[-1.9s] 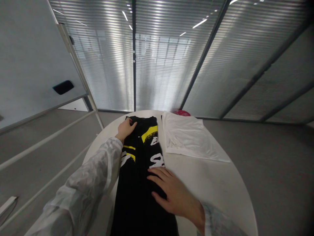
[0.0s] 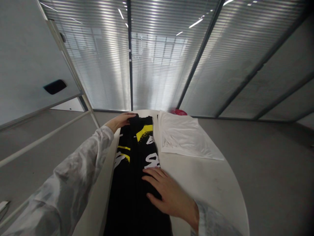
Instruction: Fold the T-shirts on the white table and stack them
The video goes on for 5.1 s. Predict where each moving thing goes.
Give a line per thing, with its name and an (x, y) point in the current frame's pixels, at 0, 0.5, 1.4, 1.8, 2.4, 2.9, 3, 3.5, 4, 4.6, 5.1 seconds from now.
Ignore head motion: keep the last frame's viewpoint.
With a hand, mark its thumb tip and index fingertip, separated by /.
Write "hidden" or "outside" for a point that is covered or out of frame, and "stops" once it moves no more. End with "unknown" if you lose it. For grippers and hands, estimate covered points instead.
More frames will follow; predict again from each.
left hand: (137, 115)/(136, 115) (135, 120)/(133, 118) (137, 121)/(136, 120) (145, 128)/(144, 121) (146, 148)/(147, 135) (146, 148)/(145, 134) (146, 147)/(145, 134) (146, 151)/(147, 135) (145, 146)/(147, 135) (137, 132)/(135, 128) (123, 129)/(120, 130)
right hand: (151, 196)/(142, 180) (150, 197)/(141, 180) (147, 211)/(137, 182) (148, 197)/(146, 168) (154, 159)/(151, 152) (152, 119)/(150, 117) (151, 119)/(150, 119) (152, 115)/(151, 115) (149, 118)/(146, 118) (146, 123)/(147, 118) (139, 130)/(141, 121)

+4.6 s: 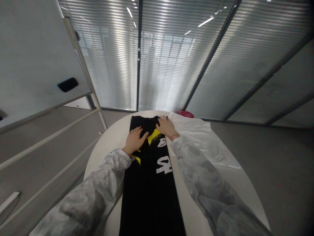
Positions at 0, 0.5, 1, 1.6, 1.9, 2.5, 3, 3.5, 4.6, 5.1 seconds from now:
black T-shirt with yellow and white print: (149, 170) (148, 171) (148, 172) (148, 173) (149, 173) (151, 175) (151, 177) (154, 177) (152, 170) (149, 172)
left hand: (148, 133)/(145, 130) (134, 130)/(130, 130) (131, 130)/(129, 132) (141, 144)/(143, 136) (138, 155)/(140, 149) (128, 165)/(134, 164) (129, 172)/(135, 165) (132, 164)/(132, 166) (134, 173)/(140, 169) (133, 170)/(138, 168)
right hand: (156, 124)/(157, 119) (149, 131)/(151, 123) (149, 137)/(154, 128) (168, 174)/(159, 162) (175, 172)/(164, 169) (173, 171)/(169, 171) (175, 182)/(167, 180) (176, 170)/(179, 181) (178, 177)/(166, 165) (173, 196)/(161, 177)

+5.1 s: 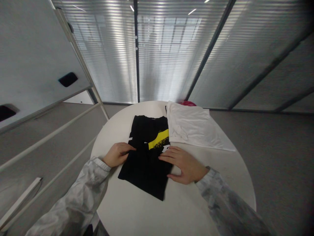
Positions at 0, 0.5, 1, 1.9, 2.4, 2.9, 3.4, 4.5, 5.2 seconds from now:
black T-shirt with yellow and white print: (147, 155) (146, 159) (146, 150) stops
left hand: (133, 153)/(137, 153) (136, 164)/(132, 166) (129, 144)/(131, 136) (129, 124)/(127, 126) (131, 128)/(127, 129) (130, 127)/(124, 127) (129, 132)/(126, 136) stops
right hand: (168, 173)/(158, 159) (166, 170)/(166, 174) (168, 156)/(158, 143) (160, 124)/(158, 126) (155, 122)/(155, 122) (156, 122)/(157, 118) (158, 129)/(161, 130) (159, 132)/(161, 133) (162, 133)/(161, 128)

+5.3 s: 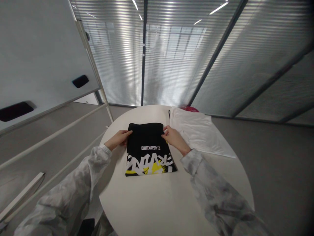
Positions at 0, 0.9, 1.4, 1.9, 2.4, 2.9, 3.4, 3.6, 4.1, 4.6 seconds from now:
left hand: (134, 131)/(131, 136) (132, 131)/(128, 135) (136, 138)/(130, 139) (135, 137)/(132, 134) (145, 143)/(142, 131) (146, 140)/(142, 129) (145, 139)/(141, 129) (145, 139)/(142, 129) (144, 138)/(140, 129) (140, 133)/(135, 124)
right hand: (163, 135)/(164, 132) (163, 134)/(165, 133) (161, 133)/(164, 136) (158, 138)/(157, 134) (151, 155)/(156, 139) (155, 129)/(156, 122) (160, 119)/(160, 119) (159, 118)/(160, 118) (155, 122)/(155, 117) (152, 149)/(156, 134)

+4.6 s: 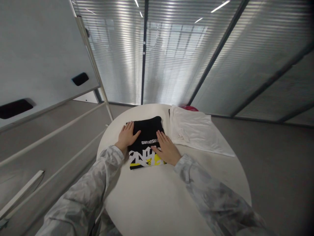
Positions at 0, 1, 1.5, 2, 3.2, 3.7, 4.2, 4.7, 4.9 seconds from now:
black T-shirt with yellow and white print: (147, 143) (151, 147) (153, 151) (151, 151) (176, 92) (197, 124) stops
left hand: (140, 131)/(135, 122) (142, 133)/(138, 123) (144, 129)/(141, 126) (141, 126)/(137, 127) (160, 78)/(156, 73) (177, 126)/(181, 124) (184, 132)/(182, 131) (181, 136)/(183, 137) (180, 141)/(179, 142)
right hand: (152, 147)/(156, 132) (174, 169)/(171, 165) (172, 153)/(169, 149) (161, 131)/(164, 127) (196, 79)/(201, 72) (216, 136)/(211, 131) (204, 140)/(203, 133) (208, 139)/(205, 135) (212, 142)/(207, 136)

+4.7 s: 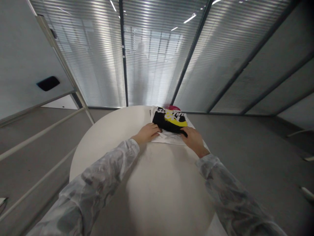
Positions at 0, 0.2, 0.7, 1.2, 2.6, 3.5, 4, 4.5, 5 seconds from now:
left hand: (159, 134)/(161, 134) (158, 139)/(158, 140) (154, 133)/(159, 129) (158, 139)/(161, 139) (158, 147)/(160, 135) (154, 141)/(157, 136) (157, 141)/(154, 131) (154, 142)/(154, 132) (139, 158)/(143, 146)
right hand: (183, 134)/(181, 130) (186, 136)/(182, 131) (190, 137)/(184, 133) (193, 142)/(189, 139) unknown

